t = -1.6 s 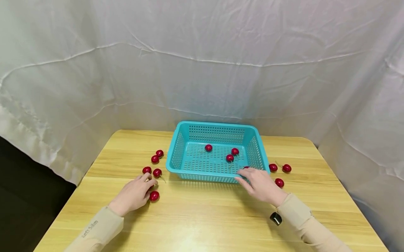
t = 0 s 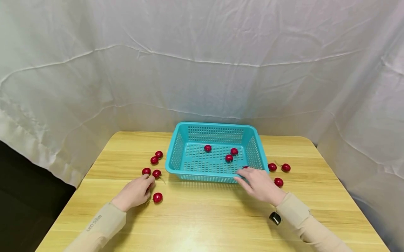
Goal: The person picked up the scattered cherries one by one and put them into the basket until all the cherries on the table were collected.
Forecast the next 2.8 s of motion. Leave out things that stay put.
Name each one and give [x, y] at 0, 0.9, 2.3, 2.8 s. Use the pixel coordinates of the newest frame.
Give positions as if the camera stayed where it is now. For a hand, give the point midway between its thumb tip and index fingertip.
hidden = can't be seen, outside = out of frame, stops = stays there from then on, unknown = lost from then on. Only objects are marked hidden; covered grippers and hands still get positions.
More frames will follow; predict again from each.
red cherry: [149, 187] [147, 178] [190, 138] [210, 143]
left hand: [151, 190] [150, 180] [193, 142] [211, 146]

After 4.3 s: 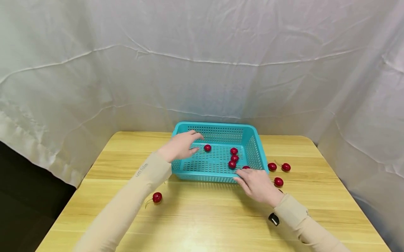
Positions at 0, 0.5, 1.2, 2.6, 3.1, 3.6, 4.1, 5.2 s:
red cherry: hidden [138, 202] [138, 202] hidden hidden [141, 200] hidden [142, 187]
left hand: [203, 145] [187, 150] [160, 159] [150, 195] [149, 196] [146, 200] [143, 200] [144, 192]

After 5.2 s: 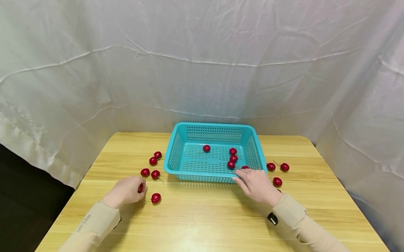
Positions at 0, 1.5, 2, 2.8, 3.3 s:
red cherry: [141, 188] [173, 150] [189, 143] [205, 143] [209, 146]
left hand: [144, 193] [177, 154] [191, 148] [206, 147] [210, 150]

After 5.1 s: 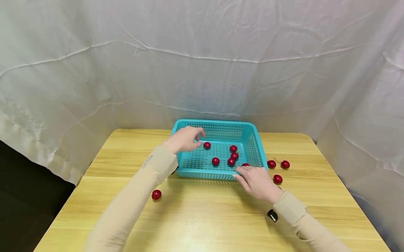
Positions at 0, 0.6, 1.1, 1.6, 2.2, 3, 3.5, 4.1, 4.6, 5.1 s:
red cherry: [157, 195] [157, 195] [157, 195] [157, 195] [157, 195] [158, 194] [159, 192] [157, 190] [153, 188] [150, 180]
left hand: [205, 141] [182, 136] [161, 144] [156, 165] [165, 186] [165, 194] [161, 197] [157, 196] [154, 194] [152, 185]

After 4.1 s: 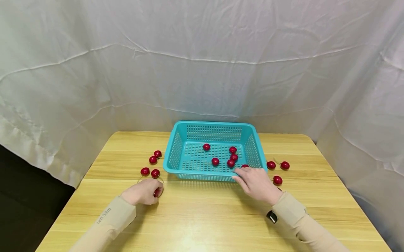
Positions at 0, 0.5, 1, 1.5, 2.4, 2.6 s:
red cherry: [157, 193] [153, 190] [149, 182] [158, 152] [200, 140] [205, 142]
left hand: [157, 198] [153, 197] [151, 187] [160, 157] [202, 145] [206, 147]

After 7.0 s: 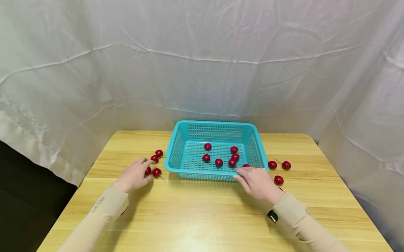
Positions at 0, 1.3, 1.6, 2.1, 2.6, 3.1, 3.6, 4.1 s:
red cherry: [147, 171] [146, 171] [147, 171] [147, 172] [148, 169] [145, 153] [172, 133] [198, 130]
left hand: [154, 169] [149, 178] [148, 176] [149, 177] [150, 174] [149, 158] [176, 137] [200, 135]

